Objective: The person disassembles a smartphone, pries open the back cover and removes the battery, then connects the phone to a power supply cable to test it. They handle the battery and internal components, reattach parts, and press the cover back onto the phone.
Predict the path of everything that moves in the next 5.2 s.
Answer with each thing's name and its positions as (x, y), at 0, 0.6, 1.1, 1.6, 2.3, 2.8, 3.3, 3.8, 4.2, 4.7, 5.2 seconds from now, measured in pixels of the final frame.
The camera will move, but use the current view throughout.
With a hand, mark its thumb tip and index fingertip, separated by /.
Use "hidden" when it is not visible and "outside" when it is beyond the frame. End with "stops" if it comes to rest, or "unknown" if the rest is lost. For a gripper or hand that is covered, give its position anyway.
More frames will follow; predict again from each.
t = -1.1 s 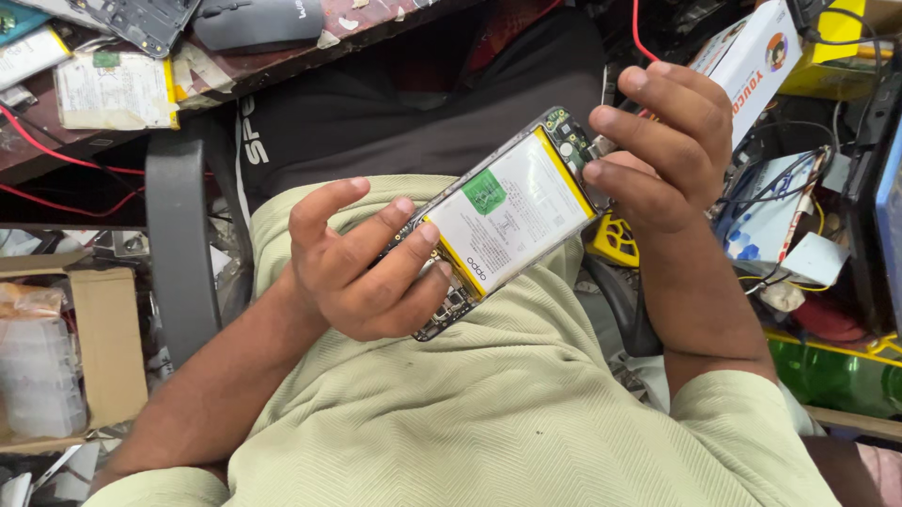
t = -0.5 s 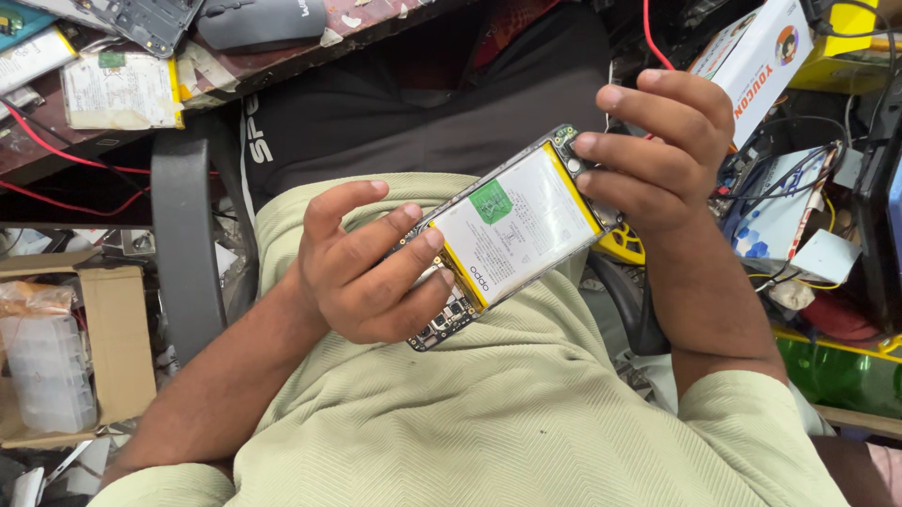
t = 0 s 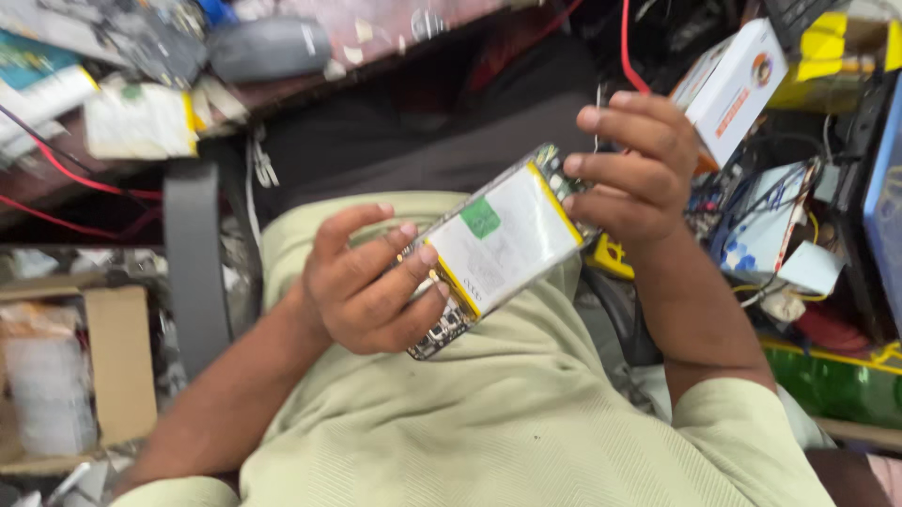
opened smartphone with battery: (488, 248) (476, 234) (489, 231) (499, 219) (502, 225) (500, 229) (468, 199) (359, 154) (310, 144) (297, 167) (319, 182)
red charging cable: (626, 56) (653, 14) (613, 58) (610, 89) (614, 95) (608, 93) (643, 25) (585, 70) (587, 82) (580, 78) (565, 71)
left hand: (441, 276)/(436, 288) (435, 258)/(425, 257) (439, 265)/(440, 275) (448, 257)/(458, 277) (441, 251)/(447, 264) (420, 244)/(435, 252) (419, 218)/(404, 205) (424, 183)/(421, 162) (375, 158)/(372, 141) (378, 176)/(358, 147) (404, 187)/(386, 182)
right hand: (561, 192)/(572, 196) (555, 176)/(554, 175) (555, 183)/(555, 188) (561, 180)/(569, 191) (564, 189)/(573, 198) (566, 185)/(569, 193) (527, 163)/(530, 157) (438, 178)/(431, 146) (443, 192)/(447, 178) (442, 196)/(452, 186) (461, 189)/(469, 178)

